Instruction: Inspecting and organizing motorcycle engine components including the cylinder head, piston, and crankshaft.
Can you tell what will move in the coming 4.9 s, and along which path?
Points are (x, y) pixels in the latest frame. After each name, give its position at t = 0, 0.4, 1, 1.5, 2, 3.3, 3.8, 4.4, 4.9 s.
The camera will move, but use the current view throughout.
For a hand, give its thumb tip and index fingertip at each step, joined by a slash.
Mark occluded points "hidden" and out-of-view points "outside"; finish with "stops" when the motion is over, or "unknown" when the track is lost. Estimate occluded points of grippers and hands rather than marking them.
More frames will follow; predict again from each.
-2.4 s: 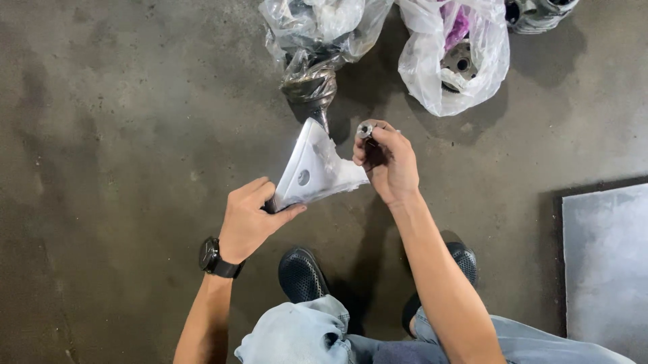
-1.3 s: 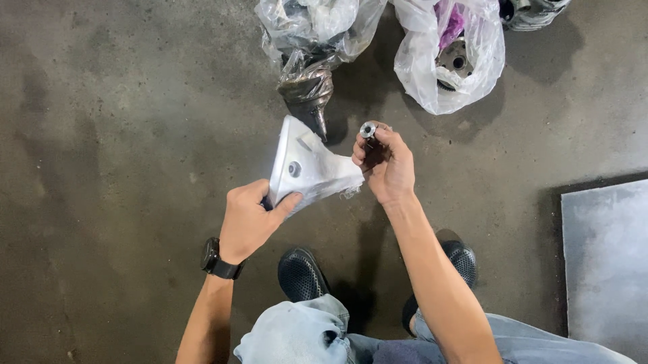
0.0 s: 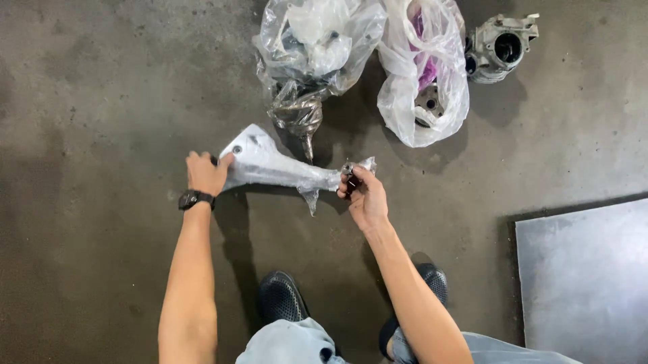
silver metal bracket wrapped in plastic: (281, 170) (288, 154) stops
small shiny metal bushing: (347, 170) (300, 202) (298, 180) stops
small shiny metal bushing: hidden (254, 191) (274, 178) stops
large clear bag with gaskets and parts: (314, 61) (314, 61) (314, 61) (289, 38) (308, 49) (351, 55) (327, 65) (332, 51) (332, 51)
long crumpled clear plastic bag: (322, 28) (322, 28) (322, 28) (322, 28) (322, 28) outside (345, 8) outside (477, 55)
dark steel crankshaft: (299, 116) (299, 116) (299, 116) (287, 99) (339, 99) (361, 104) (361, 110) stops
left hand: (231, 156)/(210, 160) (257, 193)/(256, 182) (260, 197)/(252, 182) (261, 205)/(256, 193) (281, 165)/(276, 153) (314, 39)/(309, 36) (295, 99)/(293, 94) (334, 1)/(358, 1) (402, 54)/(395, 33)
right hand: (358, 169)/(351, 168) (301, 201)/(305, 198) (308, 130)/(323, 124) (287, 112)/(299, 113) (359, 89)/(380, 70) (364, 107)/(368, 100) (360, 36)/outside (372, 31)/(377, 22) outside

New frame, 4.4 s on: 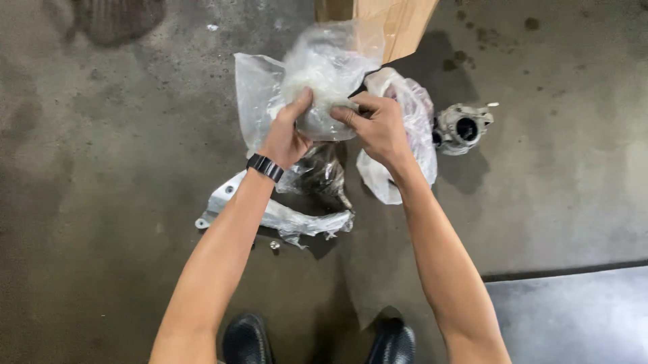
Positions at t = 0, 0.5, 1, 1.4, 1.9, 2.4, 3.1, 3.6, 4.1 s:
long crumpled clear plastic bag: (326, 81) (388, 117) (371, 81) (370, 102) (358, 128) (360, 135) (378, 121) (384, 125) (347, 119)
silver piston: hidden (341, 122) (309, 99) (322, 104) (300, 105) (304, 108) (307, 113) (305, 107) (263, 86)
left hand: (304, 92)/(328, 94) (356, 131)/(355, 117) (285, 70)/(322, 86) (306, 88)/(329, 101) (282, 83)/(310, 90) (289, 94)/(308, 102) (291, 94)/(314, 109) (290, 87)/(308, 97) (249, 70)/(271, 76)
right hand: (336, 114)/(340, 109) (430, 91)/(431, 94) (421, 98)/(432, 77) (376, 122)/(387, 113) (376, 152)/(376, 147) (384, 134)/(388, 136) (415, 107)/(435, 87) (373, 164)/(372, 160) (442, 148)/(433, 152)

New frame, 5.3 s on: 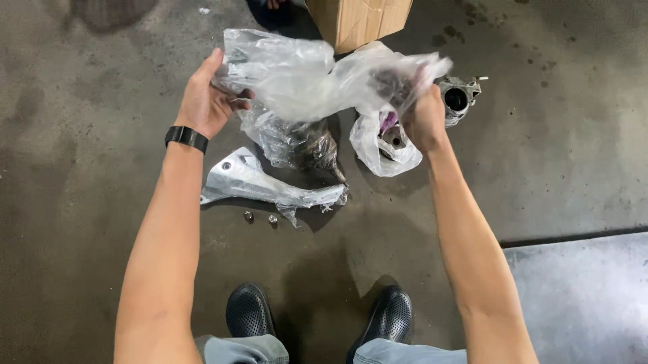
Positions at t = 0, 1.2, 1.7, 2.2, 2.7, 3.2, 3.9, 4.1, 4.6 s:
long crumpled clear plastic bag: (319, 81) (346, 159) (366, 155) (385, 142) (382, 164) (287, 101) (248, 109) stops
silver piston: (238, 71) (272, 82) (295, 96) (301, 107) (311, 120) (345, 131) (358, 88) (342, 89) (328, 105)
left hand: (218, 51)/(239, 62) (248, 53)/(281, 77) (280, 79)/(289, 95) (296, 88)/(301, 104) (303, 113)/(306, 122) (186, 67)/(184, 72) (313, 90)/(305, 59) (330, 97)/(319, 78) (328, 129)/(325, 84)
right hand: (404, 75)/(381, 71) (322, 150)/(307, 130) (329, 112)/(315, 98) (356, 97)/(336, 95) (327, 118)/(324, 115) (347, 130)/(338, 126) (381, 94)/(363, 86) (363, 103)/(354, 98) (353, 112)/(346, 97)

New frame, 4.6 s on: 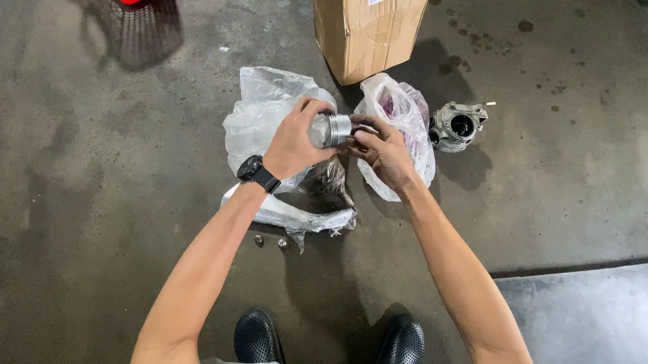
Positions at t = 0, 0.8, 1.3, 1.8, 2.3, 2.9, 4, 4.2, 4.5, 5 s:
large clear bag with gaskets and parts: (283, 89) (283, 89) (283, 89) (283, 89) (283, 89) (283, 89) (283, 89) (231, 26) (260, 54) outside
long crumpled clear plastic bag: (258, 129) (258, 129) (208, 149) (183, 164) (218, 148) (246, 155) (180, 114) stops
silver piston: (334, 129) (337, 133) (276, 120) (285, 121) (229, 160) (230, 133) (210, 120) stops
dark steel crankshaft: (327, 178) (327, 178) (327, 178) (327, 178) (327, 178) (327, 178) (327, 178) (327, 178) (283, 88) (239, 94)
left hand: (334, 151)/(331, 111) (335, 166)/(332, 104) (169, 136)/(160, 119) (121, 147)/(125, 142) (188, 139)/(185, 140) (209, 160)/(210, 164) (236, 130)/(235, 123) (276, 140)/(266, 137) (272, 179)/(277, 177) (279, 191)/(289, 169)
right hand: (359, 136)/(352, 122) (342, 142)/(343, 121) (268, 134)/(281, 106) (279, 132)/(291, 107) (218, 169)/(224, 139) (220, 142)/(233, 118) (325, 165)/(331, 159) (330, 172)/(335, 166) (323, 167)/(326, 162) (231, 102)/(265, 80)

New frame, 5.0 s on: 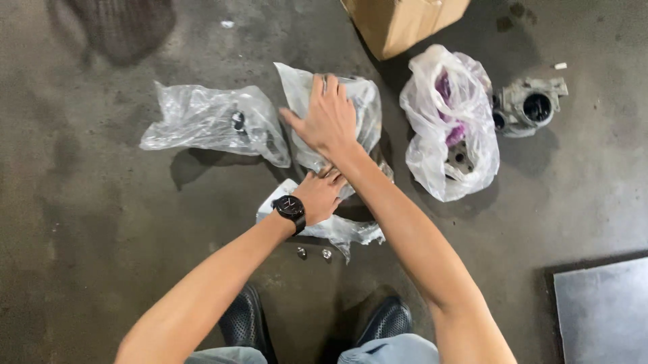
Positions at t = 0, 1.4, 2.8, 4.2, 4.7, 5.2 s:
large clear bag with gaskets and parts: (332, 121) (372, 95) (346, 66) (304, 86) (319, 71) (321, 91)
dark steel crankshaft: (356, 182) (324, 109) (357, 116) (334, 107) stops
left hand: (337, 202)/(345, 175) (316, 112)/(315, 95) (285, 31)/(293, 36) (268, 66)/(268, 66) (311, 120)/(319, 100) (326, 136)/(331, 112)
right hand: (282, 113)/(319, 77) (436, 25)/(420, 26) outside/(379, 20) (385, 90)/(383, 88) (334, 148)/(333, 131) (343, 163)/(346, 163)

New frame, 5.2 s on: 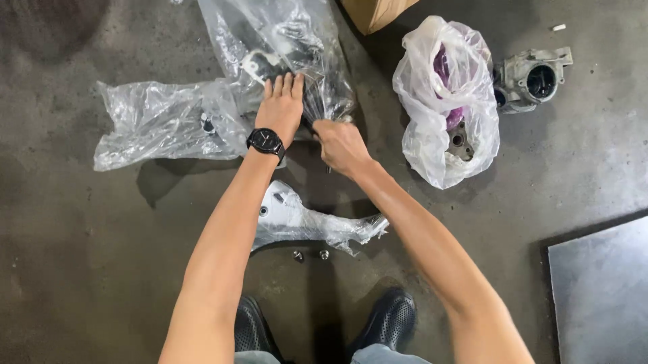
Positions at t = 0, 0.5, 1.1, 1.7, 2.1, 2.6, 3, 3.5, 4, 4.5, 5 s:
large clear bag with gaskets and parts: (283, 56) (290, 66) (274, 59) (299, 81) (299, 77) (288, 78) (290, 86) (291, 82) (284, 75) (282, 80) (278, 85)
dark steel crankshaft: (329, 111) (329, 111) (329, 111) (329, 111) (329, 111) (329, 111) (329, 111) (329, 111) (329, 111) (321, 148) (325, 149)
left hand: (293, 103)/(296, 74) (296, 84)/(294, 57) (292, 147)/(292, 141) (254, 178)/(259, 174) (305, 154)/(310, 142) (300, 151)/(303, 149) (291, 161)/(290, 159) (322, 146)/(319, 134) (296, 128)/(303, 109) (290, 101)/(291, 98) (288, 107)/(284, 103)
right hand: (317, 136)/(320, 136) (347, 268)/(346, 266) (309, 140)/(295, 125) (399, 124)/(392, 119) (326, 155)/(318, 139) (309, 150)/(310, 150) (382, 196)/(372, 185) (376, 192)/(378, 187) (365, 123)/(372, 122) (333, 169)/(332, 157) (324, 162)/(323, 157)

